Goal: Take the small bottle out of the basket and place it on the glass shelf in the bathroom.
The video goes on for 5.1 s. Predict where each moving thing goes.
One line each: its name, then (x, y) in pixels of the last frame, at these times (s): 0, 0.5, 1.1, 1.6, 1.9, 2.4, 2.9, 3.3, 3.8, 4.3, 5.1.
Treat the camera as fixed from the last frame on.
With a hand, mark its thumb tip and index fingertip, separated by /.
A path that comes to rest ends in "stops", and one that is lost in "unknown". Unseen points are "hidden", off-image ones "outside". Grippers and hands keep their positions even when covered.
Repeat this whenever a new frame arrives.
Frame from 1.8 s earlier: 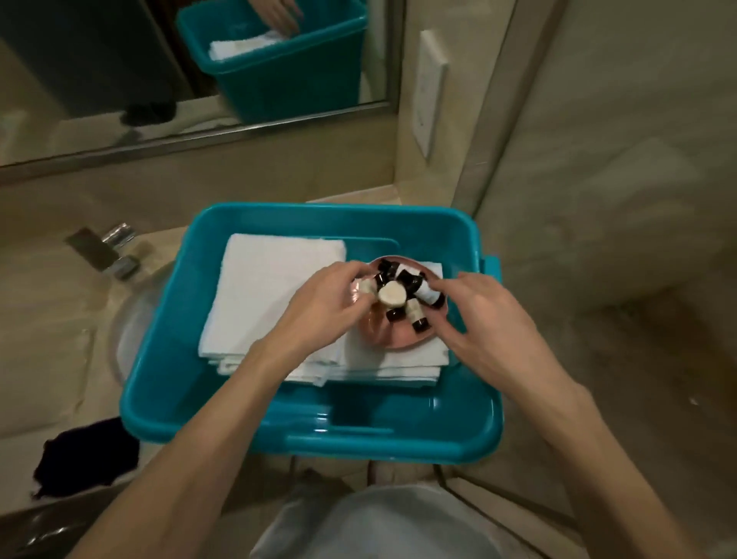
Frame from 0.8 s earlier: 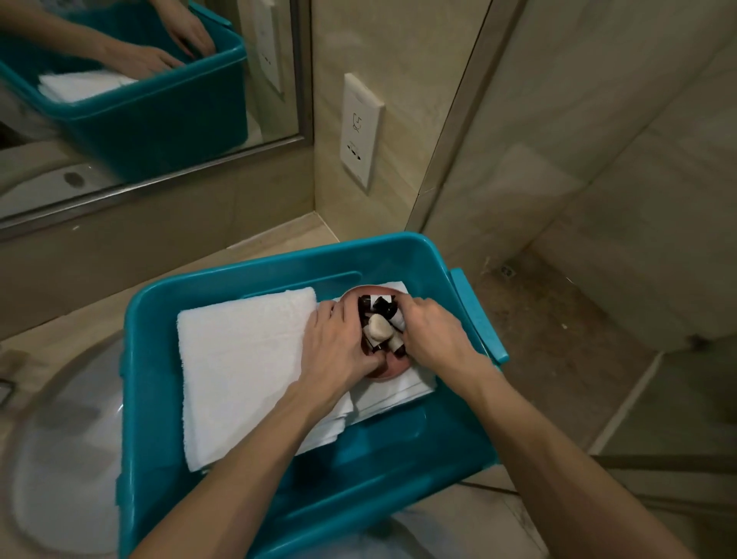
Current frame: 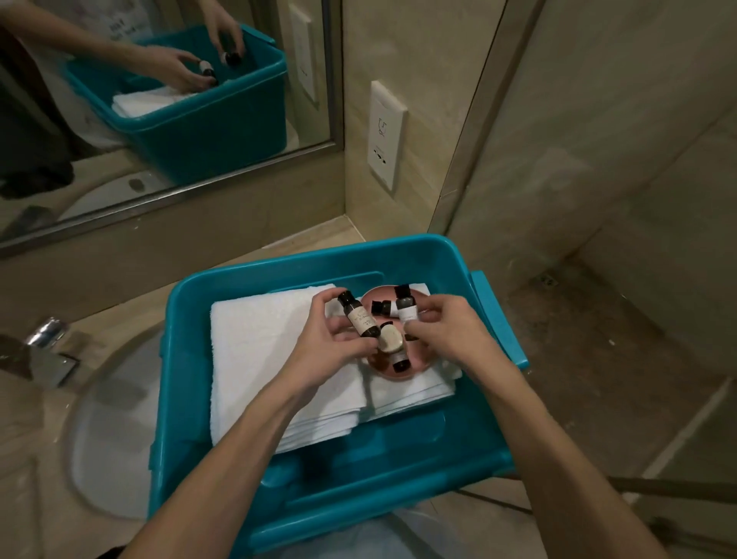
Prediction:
small dark bottle with beige label: (359, 315) (379, 336) (394, 352) (379, 372) (384, 405) outside outside outside outside outside outside
small dark bottle with white label: (407, 310) (427, 323) (450, 342) (459, 359) (479, 431) outside outside outside outside outside outside
left hand: (375, 347)/(350, 294) (380, 314)/(383, 306) (398, 336)/(397, 332) (380, 347)/(387, 346) (389, 378)/(397, 375) outside outside outside outside outside outside
right hand: (403, 324)/(408, 314) (425, 336)/(425, 308) (447, 339)/(442, 322) (460, 344)/(454, 335) (478, 420)/(485, 408) outside outside outside outside outside outside

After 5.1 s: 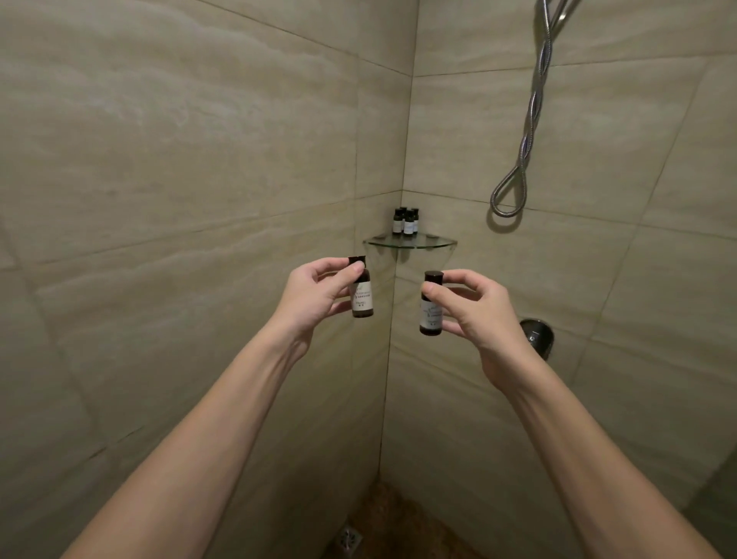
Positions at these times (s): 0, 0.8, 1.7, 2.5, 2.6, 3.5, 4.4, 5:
small dark bottle with beige label: (360, 288) (383, 219) (391, 227) (391, 225) (391, 225) (391, 224) hidden hidden
small dark bottle with white label: (432, 304) (408, 226) (404, 226) (405, 228) (405, 228) (403, 226) hidden hidden
left hand: (361, 265)/(357, 264) (386, 207)/(384, 206) (393, 217)/(391, 214) (393, 232)/(387, 219) (393, 232)/(388, 220) (392, 231)/(383, 219) (324, 477)/(325, 474) (296, 537)/(288, 544)
right hand: (425, 284)/(431, 278) (405, 215)/(410, 215) (400, 217)/(406, 216) (403, 235)/(410, 230) (403, 235)/(409, 230) (401, 232)/(409, 230) (434, 483)/(444, 490) outside

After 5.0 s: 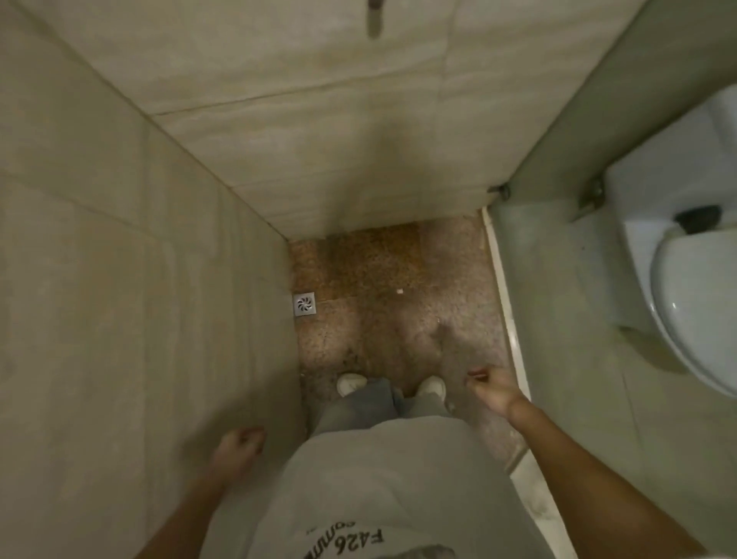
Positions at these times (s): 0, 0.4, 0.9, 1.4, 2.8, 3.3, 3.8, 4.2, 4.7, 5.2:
left hand: (264, 437)/(262, 449) (388, 324)/(393, 321) (380, 348)/(377, 349) (420, 405)/(413, 401) outside outside outside outside unknown
right hand: (468, 386)/(471, 380) (513, 421)/(508, 421) (437, 545)/(430, 548) outside outside outside outside outside unknown

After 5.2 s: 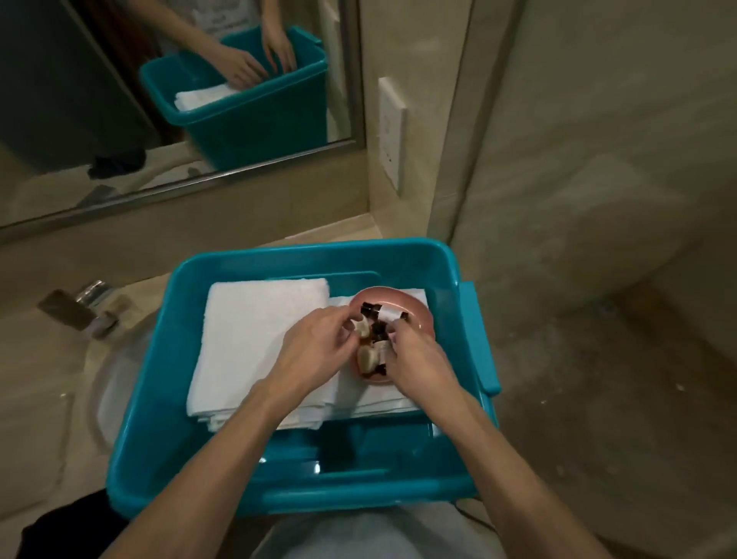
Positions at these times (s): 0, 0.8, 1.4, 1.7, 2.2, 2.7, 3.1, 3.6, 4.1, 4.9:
small dark bottle with beige label: (380, 353) (385, 328) (304, 316) (324, 334) (399, 410) outside outside outside outside outside
small dark bottle with white label: (386, 313) (379, 310) (374, 322) (372, 321) (494, 452) outside hidden outside outside outside
left hand: (359, 330)/(362, 319) (394, 331)/(364, 338) (291, 309)/(297, 305) (314, 333)/(323, 317) (403, 395)/(425, 401) outside outside outside outside outside
right hand: (390, 347)/(386, 334) (403, 314)/(401, 299) (370, 331)/(387, 322) (356, 336)/(361, 328) (487, 451)/(501, 430) outside unknown

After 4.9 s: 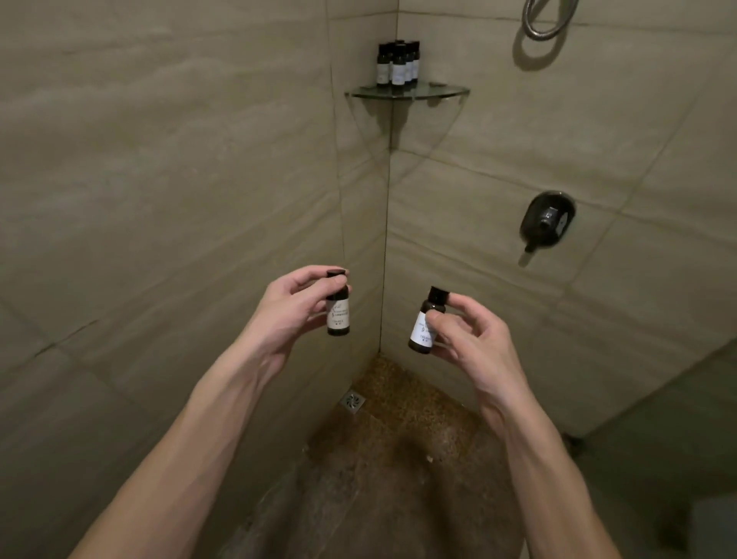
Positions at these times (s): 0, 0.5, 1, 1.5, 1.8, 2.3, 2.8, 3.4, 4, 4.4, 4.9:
small dark bottle with beige label: (337, 304) (360, 215) (356, 128) (372, 72) (377, 74) (375, 76) (373, 76) (372, 77) (372, 77) hidden hidden
small dark bottle with white label: (427, 322) (419, 227) (402, 130) (400, 82) (398, 74) (397, 75) (392, 77) (391, 78) (391, 78) hidden hidden
left hand: (343, 279)/(347, 274) (365, 189)/(364, 187) (359, 105)/(357, 102) (374, 52)/(373, 46) (378, 56)/(377, 47) (376, 66)/(370, 51) (377, 78)/(366, 56) (365, 98)/(349, 75) (367, 291)/(366, 289) (357, 335)/(358, 338) (332, 368)/(331, 370)
right hand: (428, 314)/(433, 294) (416, 217)/(419, 207) (398, 121)/(401, 112) (395, 73)/(403, 60) (393, 67)/(402, 54) (394, 72)/(404, 57) (385, 80)/(393, 76) (409, 95)/(410, 85) (462, 307)/(460, 298) (452, 431)/(455, 440) outside

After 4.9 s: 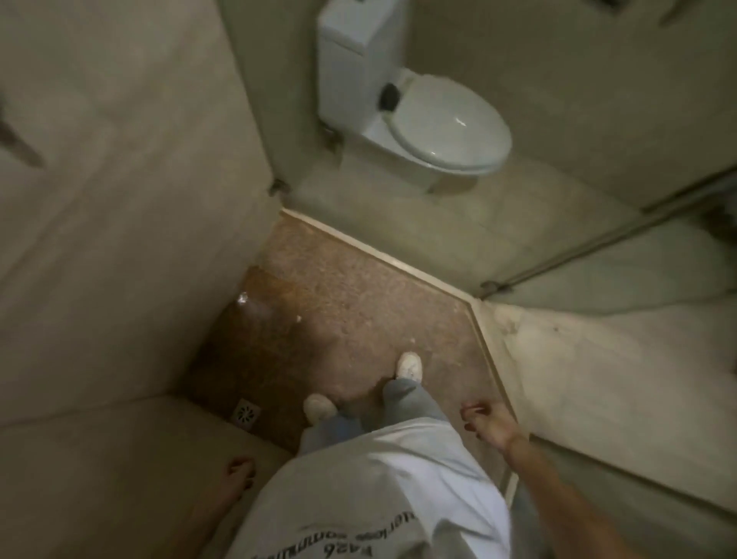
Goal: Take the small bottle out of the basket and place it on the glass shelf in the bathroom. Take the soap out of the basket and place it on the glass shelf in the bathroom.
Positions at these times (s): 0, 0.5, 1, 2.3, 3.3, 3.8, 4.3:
left hand: (246, 472)/(247, 472) (374, 371)/(375, 372) (498, 369)/(495, 375) outside outside outside outside
right hand: (466, 419)/(463, 417) (527, 496)/(525, 498) (641, 467)/(639, 464) outside outside outside outside

